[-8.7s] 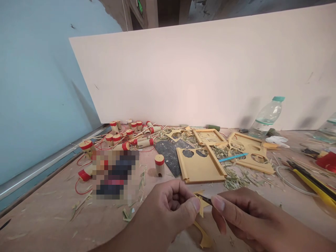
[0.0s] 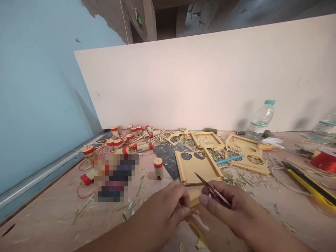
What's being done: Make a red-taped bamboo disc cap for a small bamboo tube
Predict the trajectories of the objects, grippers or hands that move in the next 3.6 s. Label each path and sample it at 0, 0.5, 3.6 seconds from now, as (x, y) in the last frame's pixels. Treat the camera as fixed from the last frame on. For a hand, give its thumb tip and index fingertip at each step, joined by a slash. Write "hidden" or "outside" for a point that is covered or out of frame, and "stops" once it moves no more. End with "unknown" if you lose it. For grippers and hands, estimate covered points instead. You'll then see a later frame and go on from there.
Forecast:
left hand: (187, 214)/(187, 214) (199, 207)/(193, 208) (198, 209)/(188, 216)
right hand: (195, 195)/(204, 207) (195, 212)/(203, 214) unknown

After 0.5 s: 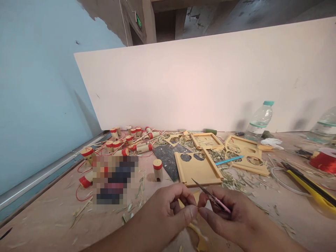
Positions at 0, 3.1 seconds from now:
small yellow disc piece: (197, 209) (192, 204)
left hand: (198, 209)/(193, 210) (198, 211)/(188, 219)

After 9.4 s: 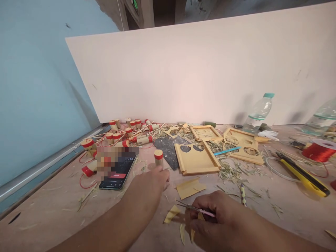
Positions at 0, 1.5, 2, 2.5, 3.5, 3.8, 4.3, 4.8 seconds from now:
pink-handled thread snips: (200, 211) (225, 190) stops
thin white tape roll: (284, 169) hidden (273, 157) (251, 135) (208, 159) (210, 165) (208, 185) (206, 182)
left hand: (164, 182)/(165, 190) (171, 181)/(169, 194) (171, 183)/(171, 193) (184, 177)/(184, 172) (196, 190)/(192, 186) (182, 176)/(184, 158) (186, 176)/(196, 179) (187, 178)/(195, 179)
right hand: (195, 228)/(193, 232) (243, 160)/(246, 166) (263, 152)/(272, 163) (242, 153)/(247, 160) (213, 173)/(209, 178) (210, 180)/(199, 180) (210, 188)/(198, 181) (219, 174)/(215, 172)

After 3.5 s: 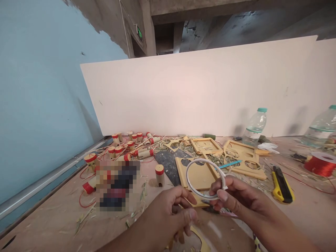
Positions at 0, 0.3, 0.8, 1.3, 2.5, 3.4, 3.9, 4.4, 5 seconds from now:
thin white tape roll: (205, 179) (207, 185) (204, 205) (203, 203) (219, 219) (228, 230) (233, 241) (239, 250) (249, 236)
left hand: (199, 210)/(195, 204) (184, 193)/(186, 174) (188, 194)/(198, 196) (189, 195)/(197, 196) (189, 196)/(198, 199) (195, 204)/(198, 212) (199, 218)/(201, 223) (201, 210)/(202, 222) (203, 234)/(215, 243)
right hand: (215, 190)/(211, 195) (212, 198)/(202, 197) (213, 207)/(200, 199) (221, 191)/(217, 190) (223, 178)/(218, 186) (209, 201)/(205, 206) (213, 218)/(215, 233) (206, 223)/(211, 230) (211, 200)/(217, 212)

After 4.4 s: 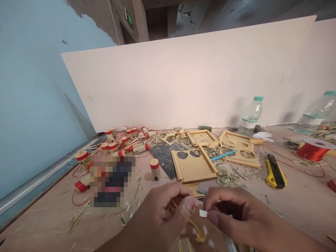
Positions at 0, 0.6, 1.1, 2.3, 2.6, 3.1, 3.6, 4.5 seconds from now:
thin white tape roll: (232, 244) (242, 231) (235, 222) (231, 224) (230, 223) (229, 227) (229, 225) (222, 229)
left hand: (195, 202)/(197, 214) (198, 226)/(209, 234) (191, 202)/(198, 202) (170, 201)/(165, 202) (148, 178)/(149, 182) (130, 170)/(129, 179) (156, 134)/(154, 130) (201, 198)/(198, 199)
right hand: (201, 214)/(206, 221) (205, 191)/(211, 203) (212, 178)/(209, 184) (207, 181)/(203, 184) (208, 182)/(203, 185) (204, 186)/(207, 194) (202, 185)/(205, 195) (204, 201)/(212, 210)

